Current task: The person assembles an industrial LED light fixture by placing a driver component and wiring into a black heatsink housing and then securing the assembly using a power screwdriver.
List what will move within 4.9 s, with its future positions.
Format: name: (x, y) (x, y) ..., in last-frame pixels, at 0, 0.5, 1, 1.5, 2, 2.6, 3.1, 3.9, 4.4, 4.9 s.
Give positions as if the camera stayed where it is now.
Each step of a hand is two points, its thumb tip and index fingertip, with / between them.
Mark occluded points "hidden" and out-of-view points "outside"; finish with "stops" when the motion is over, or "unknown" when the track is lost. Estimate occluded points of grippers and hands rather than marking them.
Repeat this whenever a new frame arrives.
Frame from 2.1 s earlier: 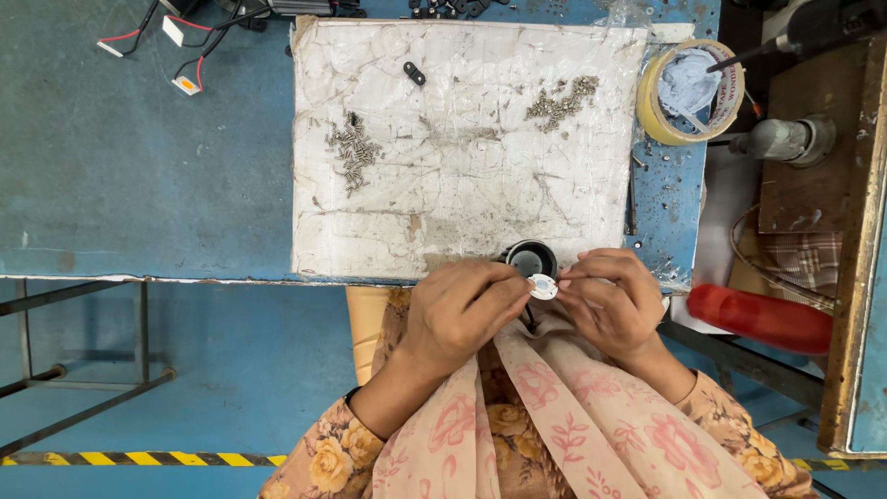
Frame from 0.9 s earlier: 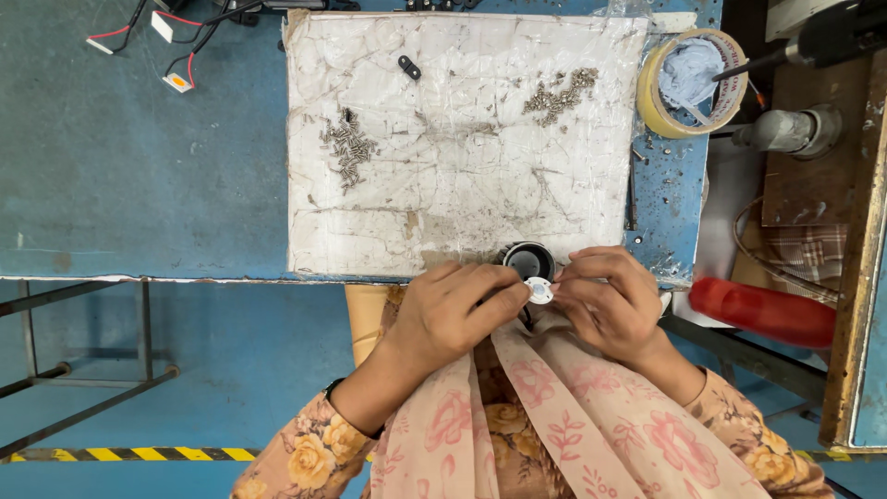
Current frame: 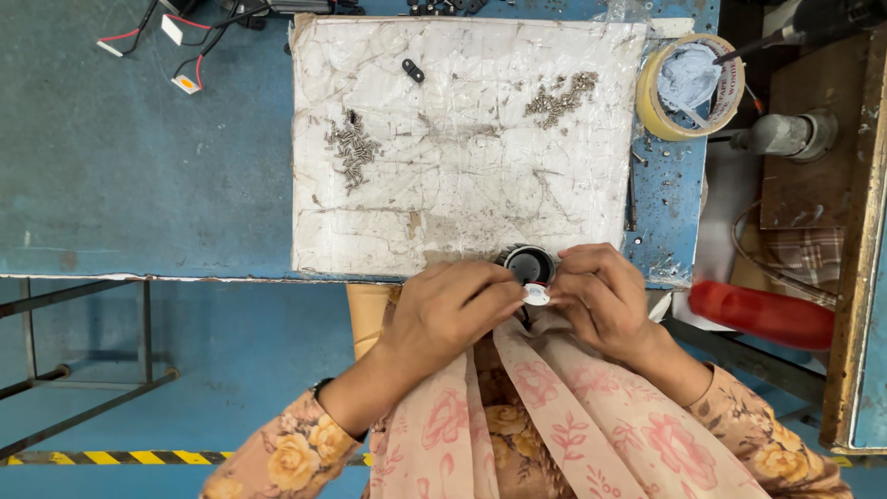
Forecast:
white round LED chip with wires: (536, 294) (536, 275) (532, 265) (537, 257) (535, 255) (533, 259) stops
left hand: (515, 306)/(513, 290) (524, 287)/(511, 273) (519, 272)/(505, 263) (531, 293)/(530, 258) (527, 293)/(526, 254) (527, 294)/(525, 256) (516, 283)/(521, 266) (508, 289)/(534, 267) (505, 288)/(527, 267) (506, 286)/(536, 265)
right hand: (551, 287)/(557, 283) (548, 281)/(553, 275) (547, 269)/(552, 268) (551, 264)/(552, 259) (545, 260)/(553, 255) (549, 274)/(555, 252) (565, 285)/(568, 265) (518, 301)/(527, 293) (521, 294)/(534, 290) (517, 280)/(522, 263)

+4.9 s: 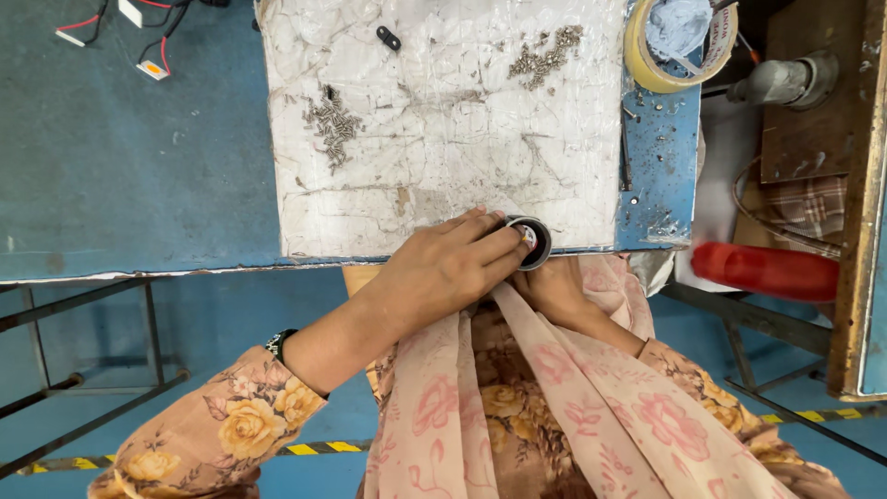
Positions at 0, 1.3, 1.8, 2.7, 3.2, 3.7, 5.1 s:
right hand: (508, 260)/(513, 243) (527, 265)/(527, 204) (582, 120)/(584, 102) (598, 121)/(599, 116) (630, 109)/(627, 89) (712, 27)/outside (704, 62)/(702, 33)

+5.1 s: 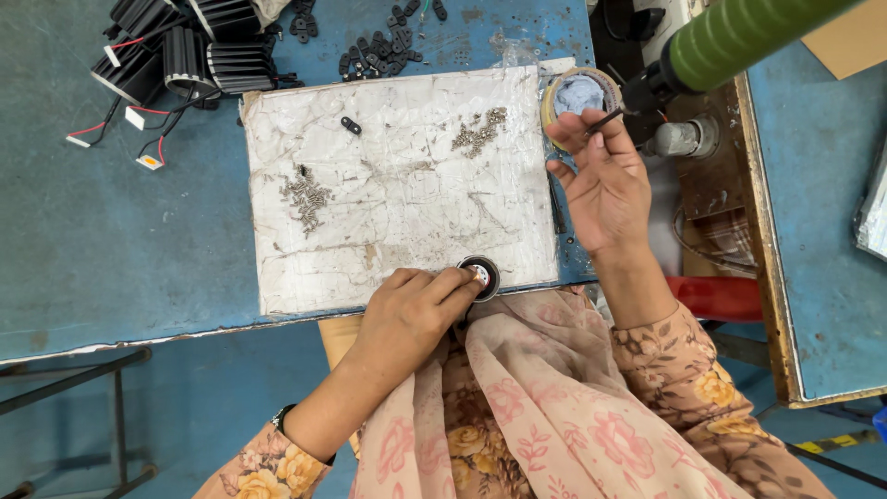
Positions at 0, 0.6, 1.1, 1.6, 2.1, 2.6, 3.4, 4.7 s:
green and black power screwdriver: (728, 44) outside (696, 34) (625, 270) (600, 270) (550, 273) (621, 247) (683, 178)
left hand: (455, 302)/(475, 283) (458, 310)/(480, 290) (453, 308)/(472, 288) (458, 304)/(472, 287) (458, 306)/(472, 288) (460, 305)/(471, 291) (458, 302)/(471, 286) (486, 303)/(460, 244)
right hand: (595, 137)/(589, 117) outside outside (774, 247)/(721, 233) (750, 272)/(705, 262) (694, 325)/(632, 263) (768, 301)/(694, 236) (645, 305)/(679, 259)

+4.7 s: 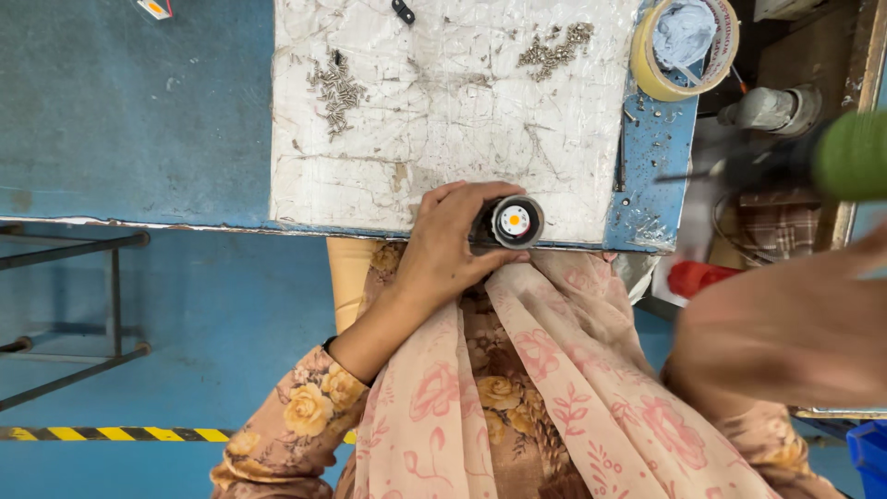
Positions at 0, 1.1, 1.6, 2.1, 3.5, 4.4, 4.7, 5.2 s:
thin black rod tool: (619, 157) (619, 157) (619, 157) (619, 157) (674, 166) (583, 230) (542, 222) (577, 229)
left hand: (526, 259)/(512, 187) (519, 259)/(519, 197) (515, 261)/(525, 196) (495, 250)/(535, 179) (536, 254)/(518, 190) (531, 256)/(515, 191) (526, 254)/(515, 191) (528, 258)/(508, 192)
right hand: (727, 301)/(786, 256) (530, 268)/(522, 233) (535, 266)/(528, 235) (557, 251)/(567, 216) (673, 167)/(678, 163) (569, 227)/(587, 217) (537, 234)/(551, 223) (568, 221)/(581, 224)

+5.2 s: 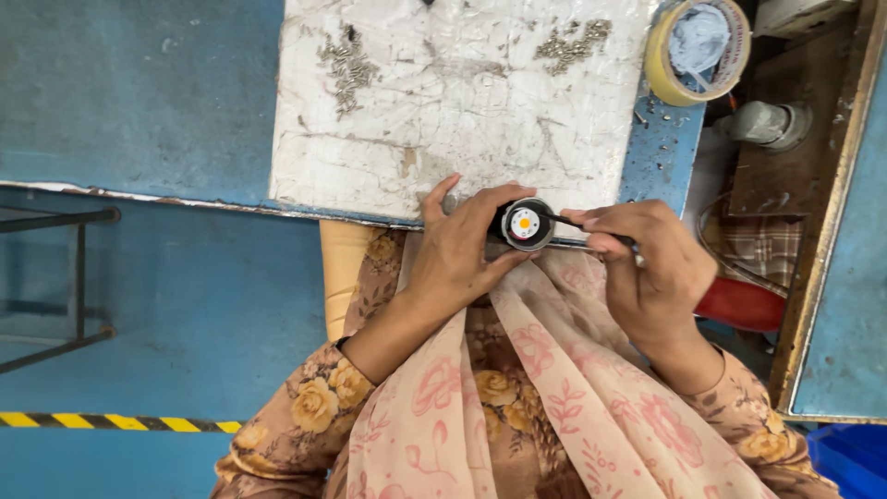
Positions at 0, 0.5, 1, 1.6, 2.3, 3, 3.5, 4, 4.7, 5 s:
black cylindrical heatsink housing: (524, 223) (525, 224) (527, 227) (530, 225) (528, 226) (527, 223) (528, 225) (529, 223) (522, 220) (542, 205)
thin black rod tool: (593, 230) (583, 227) (595, 218) (599, 220) (680, 197) (586, 158) (590, 151) stops
left hand: (537, 256)/(524, 190) (537, 257)/(524, 190) (528, 256)/(522, 192) (518, 222)/(512, 199) (520, 217)/(511, 203) (517, 214)/(510, 201) (516, 218)/(508, 201) (519, 216)/(512, 198) (522, 210)/(512, 186) (540, 198)/(533, 170)
right hand: (588, 221)/(599, 225) (564, 226)/(583, 217) (590, 205)/(592, 208) (594, 210)/(596, 213) (668, 183)/(695, 180) (595, 161)/(607, 145) (606, 129)/(610, 120) (580, 95)/(586, 88) (539, 218)/(533, 204) (562, 203)/(560, 192)

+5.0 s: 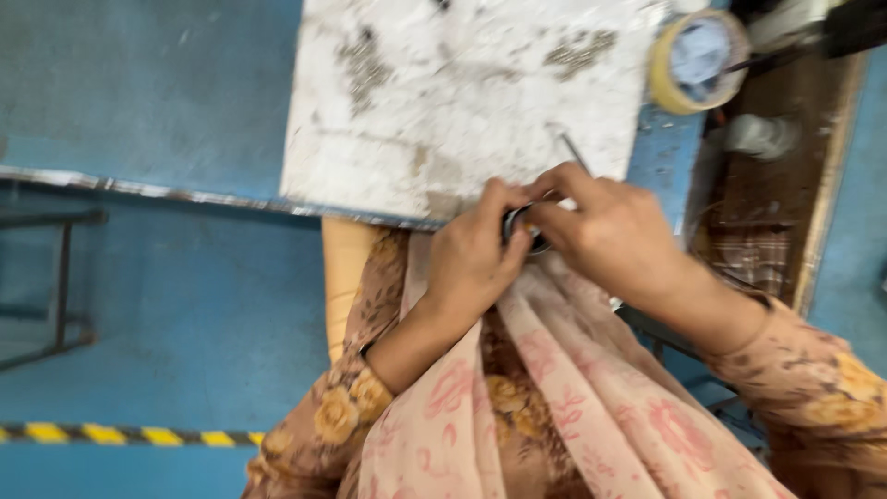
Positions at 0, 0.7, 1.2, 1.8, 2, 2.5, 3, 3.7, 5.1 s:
black cylindrical heatsink housing: (524, 229) (489, 248) (489, 245) (498, 249) (500, 236) (502, 239) (499, 241) (498, 233) (498, 229)
green and black power screwdriver: (848, 28) (848, 28) (848, 28) (848, 28) (848, 28) (848, 28) outside (691, 250) (663, 237)
left hand: (522, 222)/(514, 196) (490, 242)/(477, 224) (492, 241)/(478, 225) (496, 241)/(489, 225) (494, 229)/(484, 213) (495, 231)/(484, 213) (492, 233)/(481, 217) (489, 223)/(479, 204) (489, 219)/(476, 201)
right hand: (543, 226)/(541, 215) (511, 242)/(508, 214) (511, 245)/(511, 213) (515, 235)/(510, 208) (510, 233)/(507, 201) (517, 222)/(517, 196) outside (820, 259)/(773, 235) (860, 324)/(776, 210)

